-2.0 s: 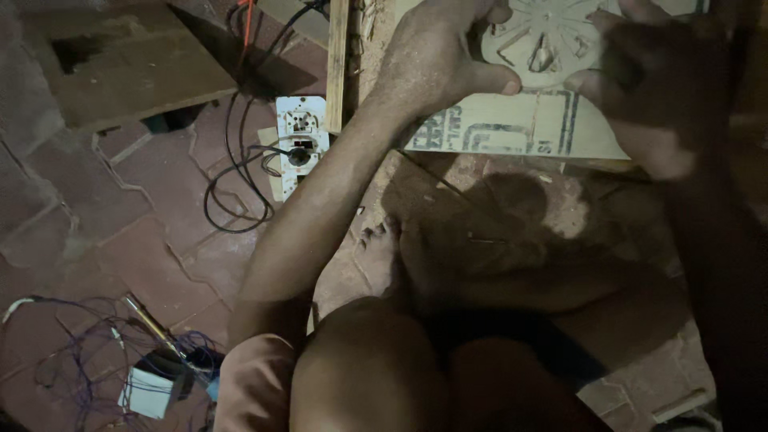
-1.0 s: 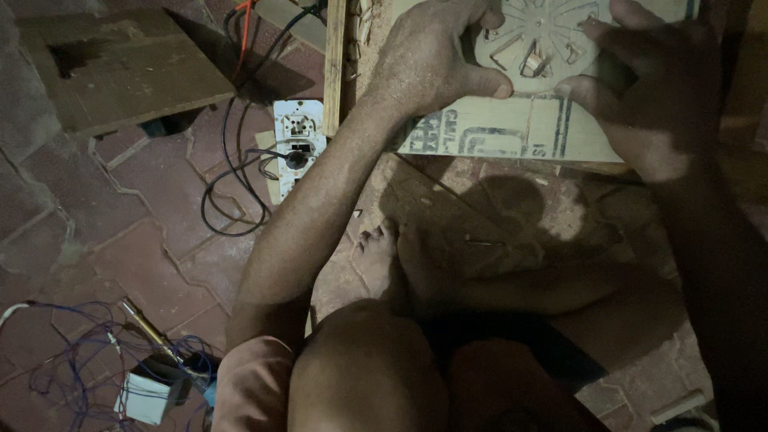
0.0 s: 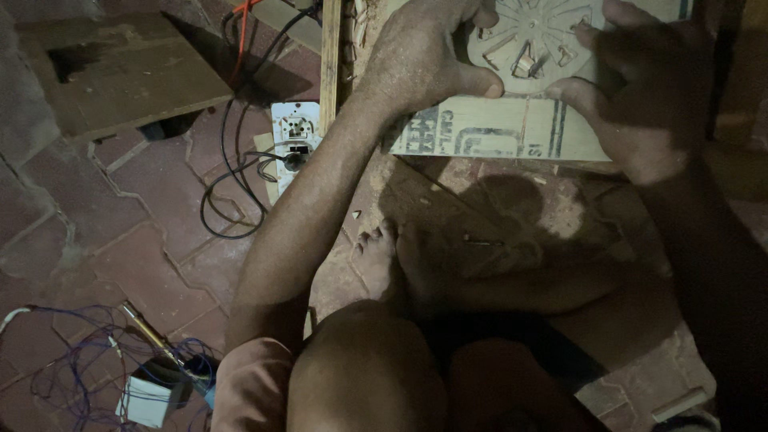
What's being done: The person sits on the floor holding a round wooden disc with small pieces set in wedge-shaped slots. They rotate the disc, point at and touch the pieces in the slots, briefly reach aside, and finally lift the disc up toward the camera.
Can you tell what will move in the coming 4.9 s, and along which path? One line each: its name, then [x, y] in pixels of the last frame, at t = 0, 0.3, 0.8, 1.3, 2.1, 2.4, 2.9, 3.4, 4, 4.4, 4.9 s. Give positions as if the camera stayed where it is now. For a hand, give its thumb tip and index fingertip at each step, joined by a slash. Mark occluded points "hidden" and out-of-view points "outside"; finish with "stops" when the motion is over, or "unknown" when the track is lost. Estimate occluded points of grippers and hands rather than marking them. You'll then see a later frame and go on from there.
round wooden disc with wedge-shaped slots: [533, 26] [533, 26] [533, 26] [532, 31] [534, 49] stops
left hand: [494, 96]/[486, 22] [494, 97]/[487, 22] [488, 97]/[483, 22] [485, 103]/[480, 27] [489, 125]/[486, 36] [491, 117]/[487, 33] [491, 123]/[487, 36] [490, 118]/[487, 36] [488, 114]/[487, 37] [491, 114]/[490, 38] [492, 111]/[492, 33]
right hand: [563, 105]/[595, 55] [562, 109]/[596, 57] [559, 111]/[591, 55] [548, 114]/[583, 58] [538, 129]/[582, 76] [549, 127]/[588, 78] [553, 128]/[593, 81] [550, 129]/[589, 87] [548, 128]/[590, 88] [551, 128]/[591, 86] [552, 126]/[594, 83]

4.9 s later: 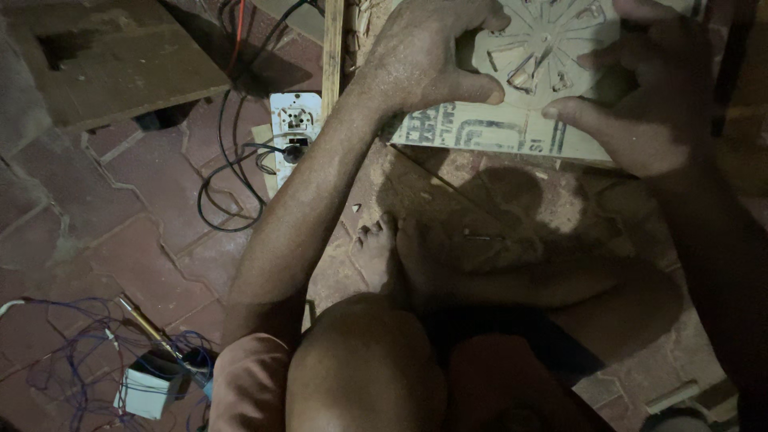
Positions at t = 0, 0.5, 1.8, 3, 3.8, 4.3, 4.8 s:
round wooden disc with wedge-shaped slots: [542, 38] [544, 37] [551, 29] [552, 27] [555, 24] [555, 21] [567, 31]
left hand: [496, 101]/[497, 21] [499, 102]/[499, 17] [503, 99]/[504, 15] [504, 95]/[500, 20] [510, 90]/[507, 9] [507, 87]/[503, 11] [516, 89]/[519, 12]
right hand: [556, 117]/[600, 73] [555, 116]/[600, 73] [551, 109]/[597, 58] [555, 109]/[597, 70] [555, 107]/[595, 62] [554, 102]/[599, 52] [561, 107]/[598, 70]

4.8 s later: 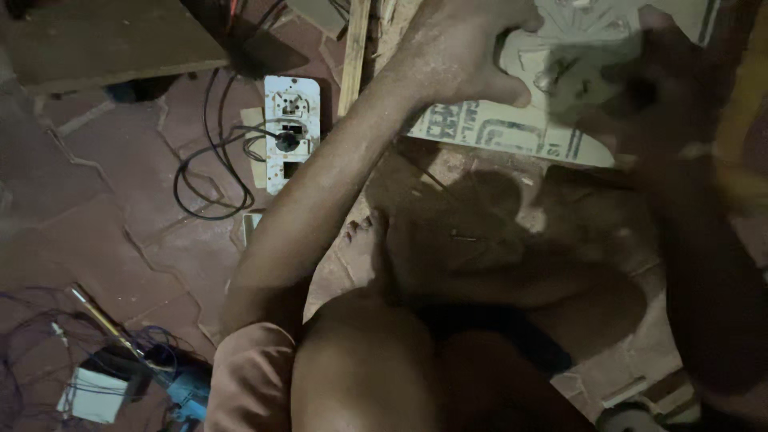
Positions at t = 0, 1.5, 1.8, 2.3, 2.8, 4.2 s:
round wooden disc with wedge-shaped slots: [569, 46] [671, 6] [671, 10] [667, 9] [665, 7] outside
left hand: [516, 96]/[526, 23] [634, 55]/outside [632, 54]/outside [622, 56]/[616, 2] [617, 52]/[612, 3] [611, 48]/[611, 7]
right hand: [556, 117]/[594, 85] [655, 89]/[715, 47] [662, 90]/[715, 50] [653, 84]/[704, 46] [651, 80]/[708, 45] [656, 74]/[702, 37]

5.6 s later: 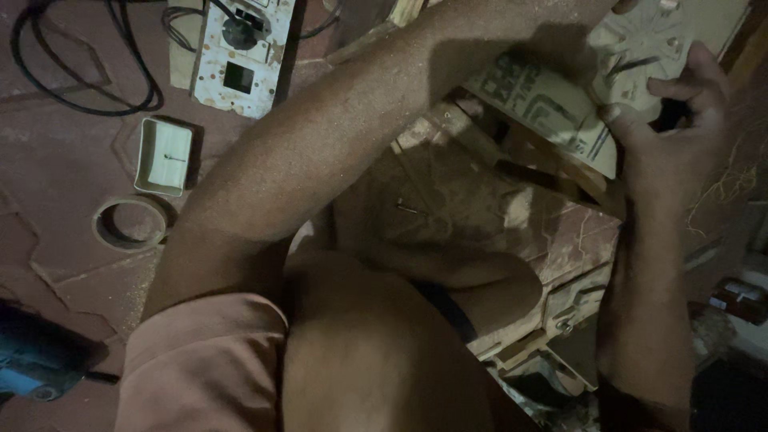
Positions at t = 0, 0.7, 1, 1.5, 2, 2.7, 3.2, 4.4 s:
round wooden disc with wedge-shaped slots: [640, 48] [644, 43] [645, 39] [645, 41] [593, 34] [587, 26] [574, 45] [497, 107]
left hand: [592, 55]/[602, 27] [598, 53]/[606, 30] [596, 49]/[605, 28] [576, 53]/[585, 35] [540, 64]/outside [503, 67]/outside [514, 81]/outside [448, 114]/[460, 18]
right hand: [616, 121]/[650, 98] [613, 116]/[656, 91] [619, 115]/[656, 91] [616, 114]/[653, 87] [561, 100]/[614, 80] [523, 99]/[623, 64] [538, 128]/[632, 103] [490, 172]/[547, 129]

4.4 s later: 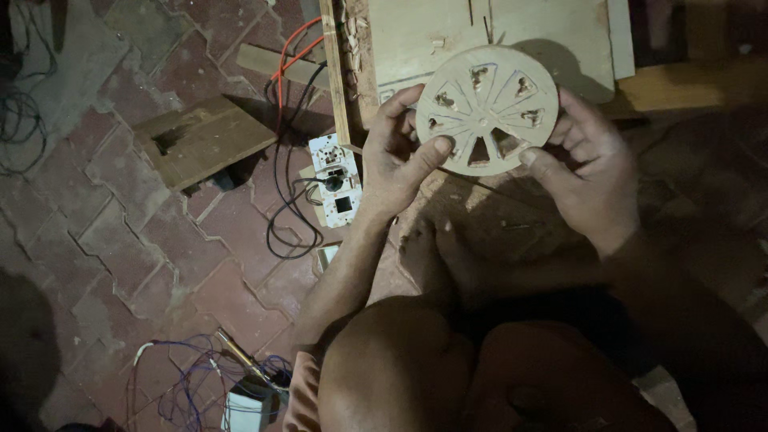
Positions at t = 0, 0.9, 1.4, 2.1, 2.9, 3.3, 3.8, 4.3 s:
round wooden disc with wedge-shaped slots: [487, 112] [486, 116] [484, 121] [490, 162] [499, 79] [502, 76] [510, 76] [512, 72]
left hand: [445, 144]/[421, 90] [448, 148]/[419, 84] [441, 149]/[423, 98] [451, 189]/[437, 130] [454, 112]/[436, 68] [456, 110]/[438, 72] [466, 102]/[444, 50] [466, 104]/[448, 53]
right hand: [530, 153]/[554, 88] [527, 155]/[545, 92] [528, 155]/[542, 97] [522, 173]/[538, 121] [536, 84]/[552, 42] [545, 82]/[559, 37] [554, 70]/[567, 31] [556, 61]/[567, 22]

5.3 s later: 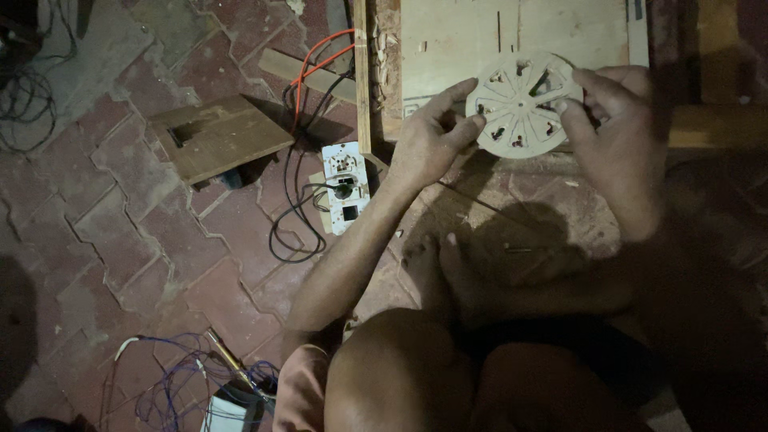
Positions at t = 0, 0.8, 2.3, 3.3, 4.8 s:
left hand: [480, 122]/[468, 84] [502, 168]/[478, 100] [513, 166]/[491, 97] [512, 161]/[488, 100] [511, 157]/[488, 102]
right hand: [563, 105]/[578, 81] [545, 179]/[569, 124] [556, 163]/[574, 116] [553, 160]/[577, 115] [554, 164]/[578, 110]

